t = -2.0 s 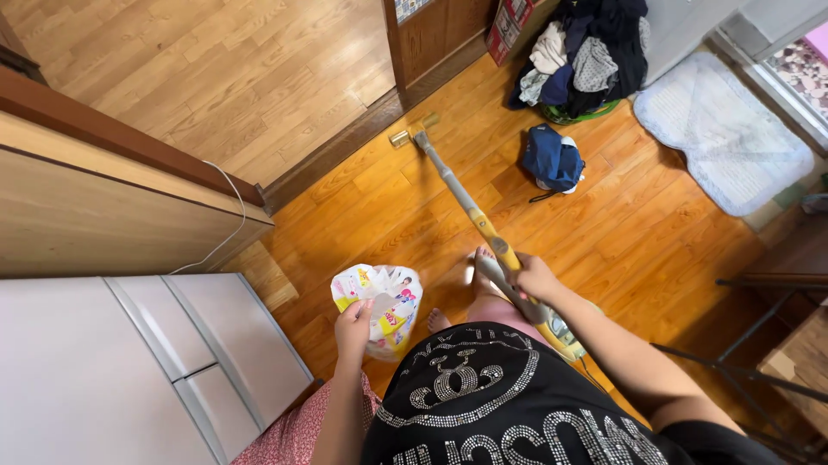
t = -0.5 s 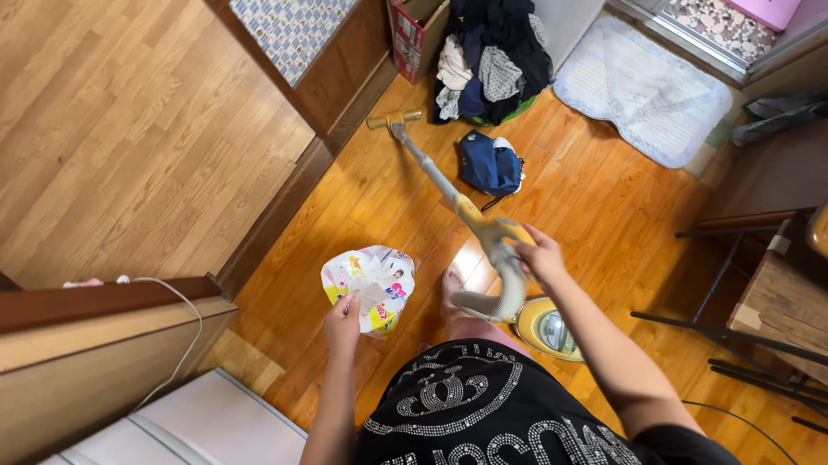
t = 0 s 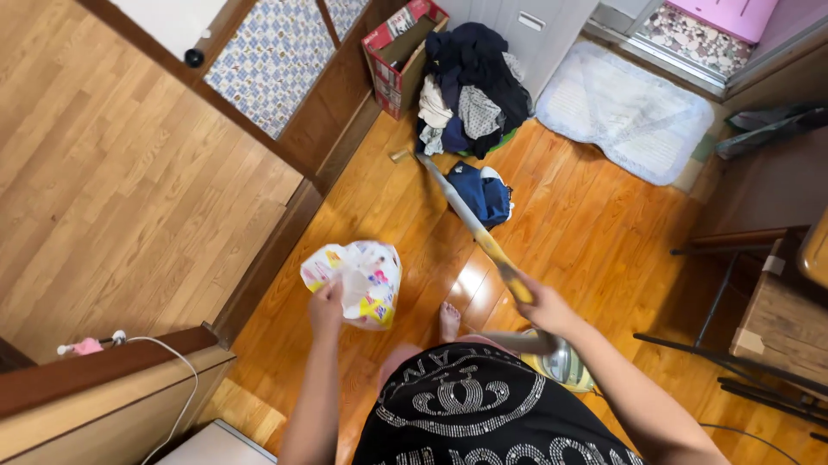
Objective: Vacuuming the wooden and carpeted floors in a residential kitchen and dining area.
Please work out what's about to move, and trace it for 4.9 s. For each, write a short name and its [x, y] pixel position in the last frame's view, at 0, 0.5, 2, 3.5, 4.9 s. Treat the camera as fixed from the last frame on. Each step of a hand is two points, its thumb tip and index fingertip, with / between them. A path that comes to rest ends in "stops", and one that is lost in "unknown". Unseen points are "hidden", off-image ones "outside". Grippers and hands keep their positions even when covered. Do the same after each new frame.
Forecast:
yellow and grey vacuum cleaner: [481, 235] [450, 195] [471, 292] [526, 351] hidden
white printed plastic diaper bag: [354, 282] [344, 206] [369, 119] [369, 119] hidden
left hand: [340, 281]/[338, 282] [332, 187]/[330, 188] [484, 353]/[492, 336] [577, 377]/[566, 372] outside
right hand: [518, 302]/[516, 267] [484, 269]/[487, 234] [476, 369]/[480, 345] [581, 440]/[592, 419] outside

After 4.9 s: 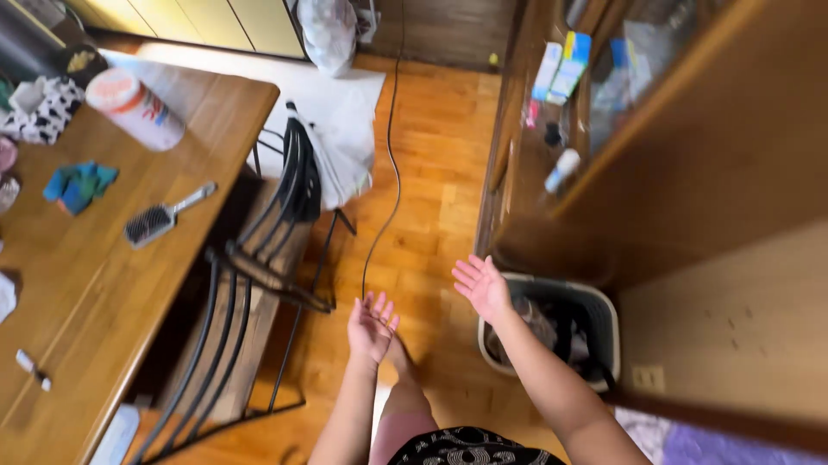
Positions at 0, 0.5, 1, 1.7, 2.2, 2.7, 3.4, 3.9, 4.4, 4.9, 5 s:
left hand: [358, 300]/[371, 295] [342, 71]/[358, 63] [315, 4]/outside outside outside outside outside outside outside outside outside
right hand: [490, 258]/[469, 256] [514, 89]/[491, 86] outside outside outside outside outside outside outside outside outside

